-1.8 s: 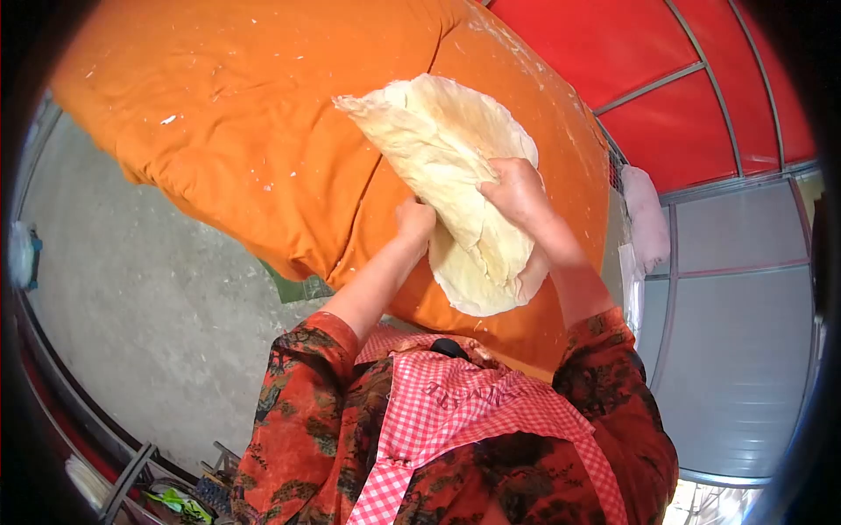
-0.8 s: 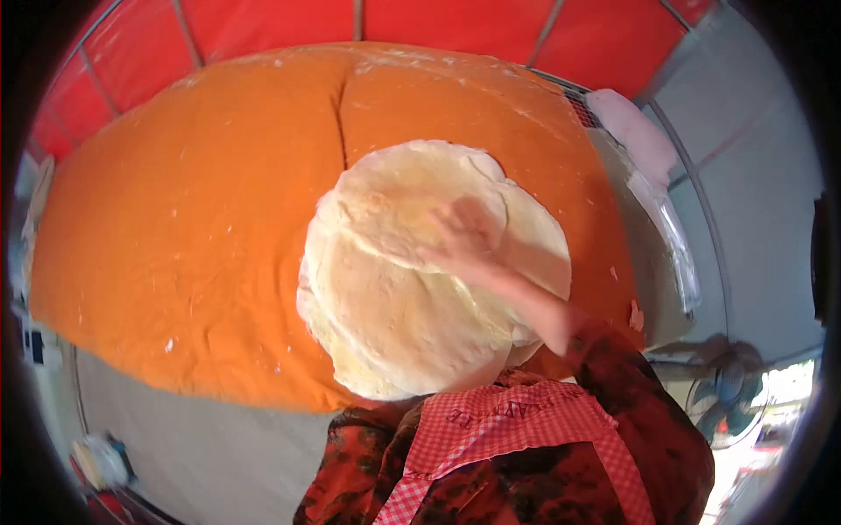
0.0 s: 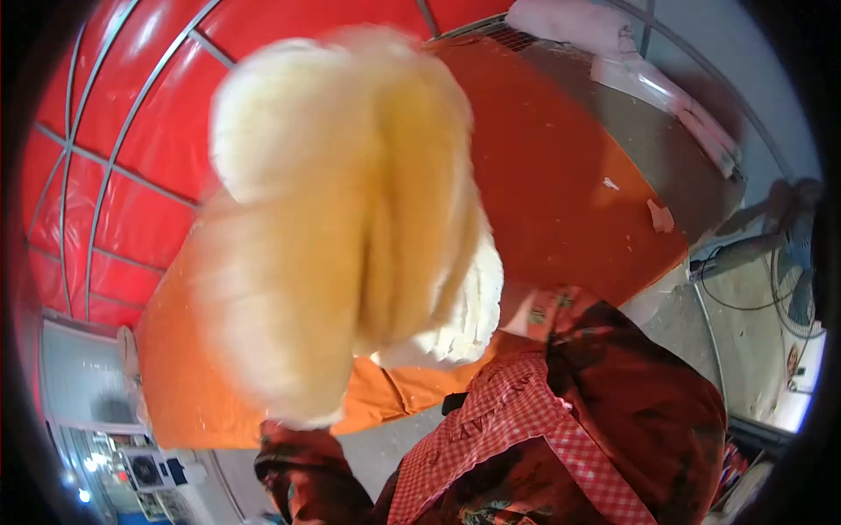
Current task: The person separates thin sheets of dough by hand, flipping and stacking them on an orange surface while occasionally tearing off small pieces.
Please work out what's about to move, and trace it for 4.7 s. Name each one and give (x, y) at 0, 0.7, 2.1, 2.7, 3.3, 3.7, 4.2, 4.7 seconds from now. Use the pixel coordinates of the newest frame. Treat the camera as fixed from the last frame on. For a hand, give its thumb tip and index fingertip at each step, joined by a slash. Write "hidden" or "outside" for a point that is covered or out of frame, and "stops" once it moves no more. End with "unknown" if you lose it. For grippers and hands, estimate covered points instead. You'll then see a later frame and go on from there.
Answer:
large pile of thin dough sheets: (348, 223) (400, 285) stops
small stack of round dough sheets: hidden (402, 223) (366, 252) (374, 253) (381, 267) (302, 277) (327, 318) (329, 314)
left hand: (350, 199)/(328, 182) (409, 327)/(382, 314) (393, 320)/(389, 314) (396, 318)/(394, 318) (375, 329)/(374, 322) (346, 360)/(342, 362) (335, 357)/(337, 358) (343, 350)/(338, 350)
right hand: (405, 224)/(389, 223) (489, 265)/(491, 258) (398, 233)/(394, 234) (410, 297)/(403, 289) (409, 300)/(399, 292) (340, 301)/(337, 299) (342, 350)/(349, 347) (342, 357)/(349, 344)

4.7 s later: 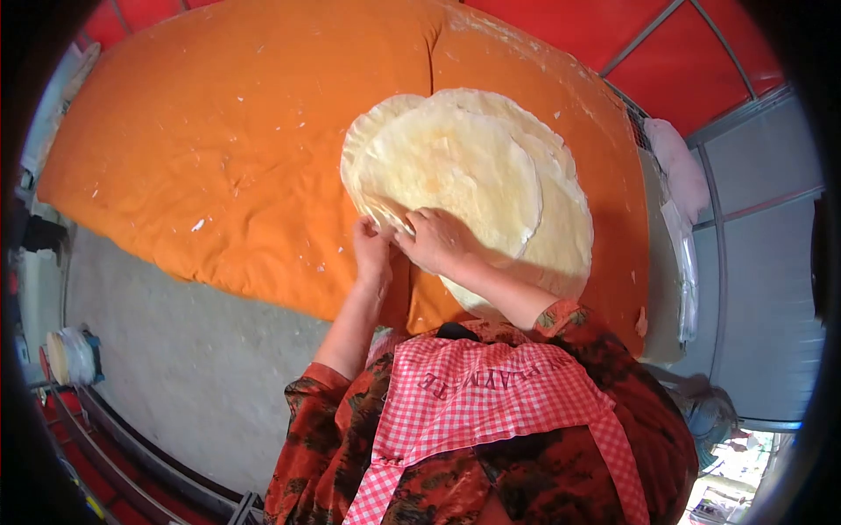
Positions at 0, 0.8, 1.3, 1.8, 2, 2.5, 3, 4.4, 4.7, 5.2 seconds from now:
small stack of round dough sheets: (449, 181) (460, 170) (473, 172) (576, 138) (547, 222) (549, 240) (561, 246) (595, 214) (602, 158) (513, 184)
left hand: (391, 222)/(380, 217) (391, 230)/(391, 220) (389, 206)/(401, 204) (459, 261)/(459, 256) (473, 279)/(469, 271) (487, 292)/(486, 289) (489, 295)/(493, 293) (457, 252)/(446, 237) (425, 229)/(409, 213) (439, 219)/(436, 220)
right hand: (403, 231)/(414, 223) (412, 218)/(411, 218) (436, 227)/(429, 204) (590, 210)/(576, 189) (545, 286)/(535, 270) (542, 312)/(537, 297) (535, 316)/(538, 295) (622, 200)/(611, 200) (591, 212)/(578, 206) (488, 227)/(483, 224)

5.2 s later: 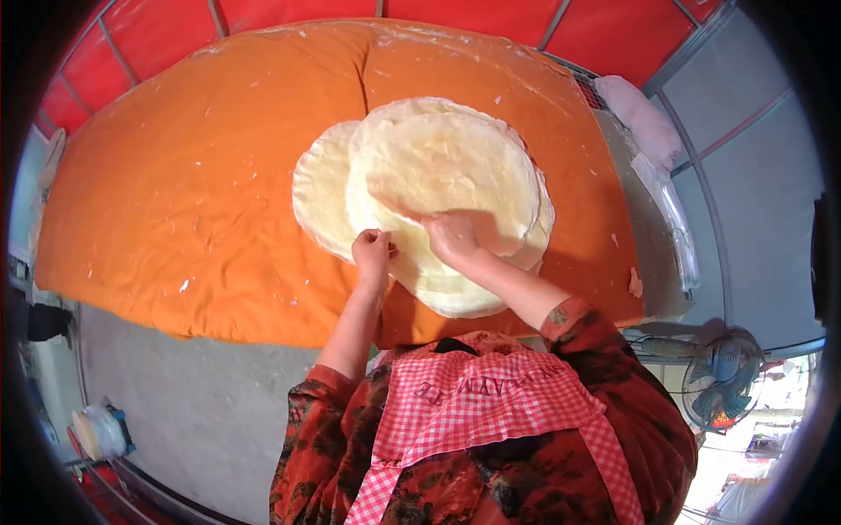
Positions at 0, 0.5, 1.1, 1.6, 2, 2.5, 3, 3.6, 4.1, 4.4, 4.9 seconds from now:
small stack of round dough sheets: (451, 181) (447, 180) (445, 179) (455, 187) (467, 164) (456, 166) (464, 185) (464, 183) (459, 185) stops
left hand: (388, 233)/(386, 235) (383, 225)/(384, 224) (381, 230)/(376, 225) (381, 216)/(392, 222) (376, 210)/(394, 218) (398, 220)/(400, 210) (425, 235)/(425, 233) (436, 260)/(423, 233) (436, 255)/(425, 232) (435, 251)/(426, 233) (430, 256)/(426, 236)
right hand: (436, 228)/(431, 227) (436, 231)/(430, 219) (431, 236)/(426, 233) (435, 249)/(429, 237) (449, 174)/(436, 165) (529, 128)/(514, 126) (519, 169)/(516, 160) (478, 248)/(465, 224) (481, 239)/(465, 226) (460, 256)/(459, 224) (477, 249)/(461, 229)

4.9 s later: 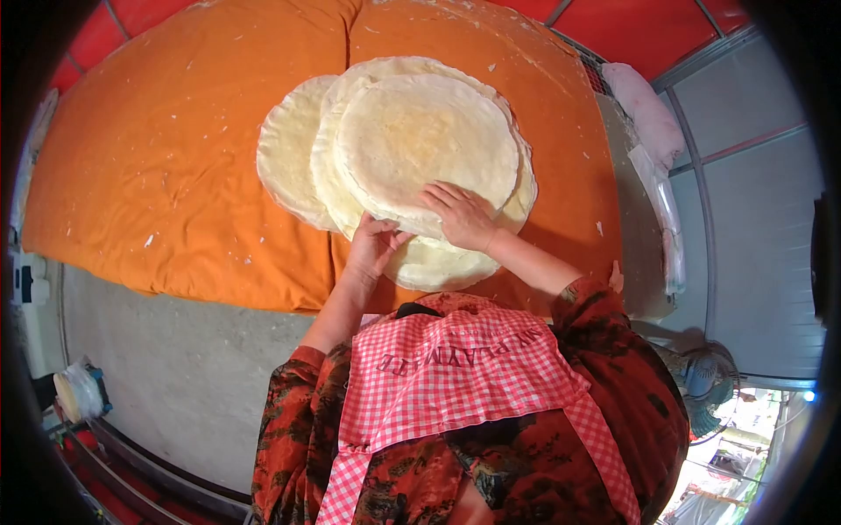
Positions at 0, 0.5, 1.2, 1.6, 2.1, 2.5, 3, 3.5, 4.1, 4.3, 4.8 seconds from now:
small stack of round dough sheets: (426, 150) (425, 152) (435, 127) (434, 145) (443, 146) (427, 166) (397, 151) (186, 162) (186, 163) (192, 164) (185, 167)
left hand: (389, 221)/(388, 200) (391, 221)/(388, 200) (393, 209)/(394, 202) (388, 196)/(399, 190) (399, 177)/(402, 174) (362, 194)/(362, 187) (306, 160)/(299, 141) (164, 227)/(153, 219) (166, 225)/(157, 220) (168, 226)/(159, 220) (161, 237)/(155, 228)
right hand: (442, 219)/(426, 195) (429, 227)/(425, 200) (476, 150)/(451, 136) (452, 206)/(438, 191) (496, 214)/(472, 220) (513, 184)/(501, 179) (472, 135)/(478, 111) (224, 129)/(234, 109) (221, 123)/(231, 85) (240, 133)/(238, 113) (515, 257)/(514, 254)

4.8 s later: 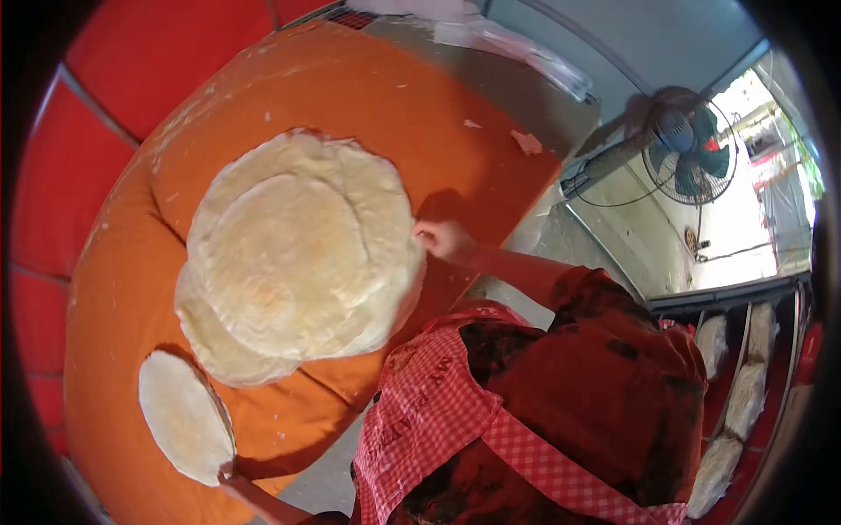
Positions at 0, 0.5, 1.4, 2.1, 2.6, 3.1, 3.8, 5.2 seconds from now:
thin round dough sheets: (286, 262) (286, 262) (286, 262) (286, 262) (286, 262) (286, 262) (286, 262) (262, 234)
small torn dough scrap: (527, 142) (523, 140) (612, 216) hidden hidden (414, 175) (479, 154) (479, 154)
left hand: (227, 472)/(217, 471) (302, 413)/(287, 420) (581, 206)/(575, 188) (671, 331)/(668, 358) (629, 375)/(625, 442) (358, 332)/(341, 328) (308, 343)/(307, 341) (317, 333)/(310, 320)
right hand: (422, 237)/(418, 236) (534, 138)/(542, 141) (616, 195)/(603, 176) (664, 325)/(665, 321) (612, 398)/(603, 394) (416, 176)/(409, 172) (397, 220)/(390, 208) (321, 254)/(315, 259)

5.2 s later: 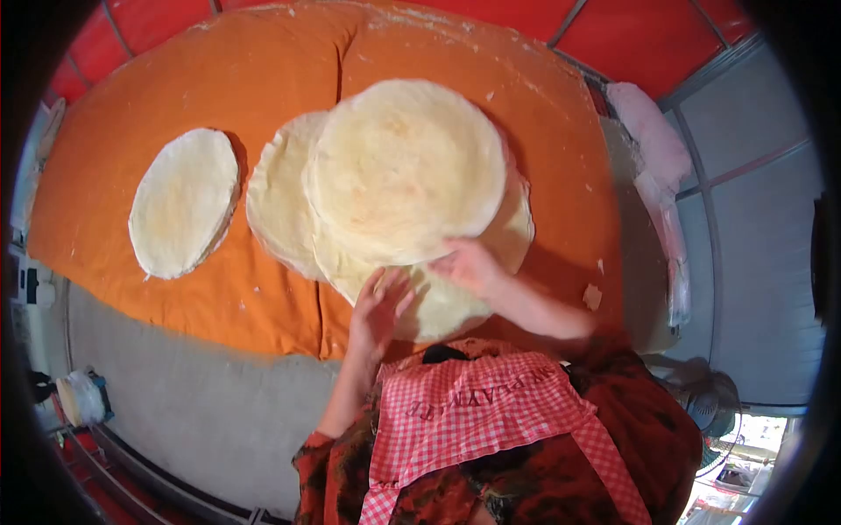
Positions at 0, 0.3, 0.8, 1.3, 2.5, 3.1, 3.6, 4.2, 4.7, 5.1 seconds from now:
thin round dough sheets: (407, 168) (403, 196) (399, 193) (397, 190) (419, 148) (425, 142) (426, 138) (425, 140) (426, 139) (424, 152)
left hand: (380, 288)/(383, 272) (383, 276)/(385, 272) (387, 271)/(382, 258) (383, 268)/(383, 262) (370, 216)/(354, 202) (376, 199)/(353, 183) (362, 199)/(349, 200) (364, 188)/(353, 190) (371, 193)/(375, 195) (403, 210)/(386, 189)
right hand: (443, 239)/(429, 235) (424, 279)/(425, 262) (411, 255)/(403, 239) (407, 260)/(396, 241) (449, 196)/(437, 186) (441, 200)/(435, 188) (440, 195)/(439, 187) (440, 192)/(439, 185) (442, 190)/(443, 186) (439, 199)/(436, 189)

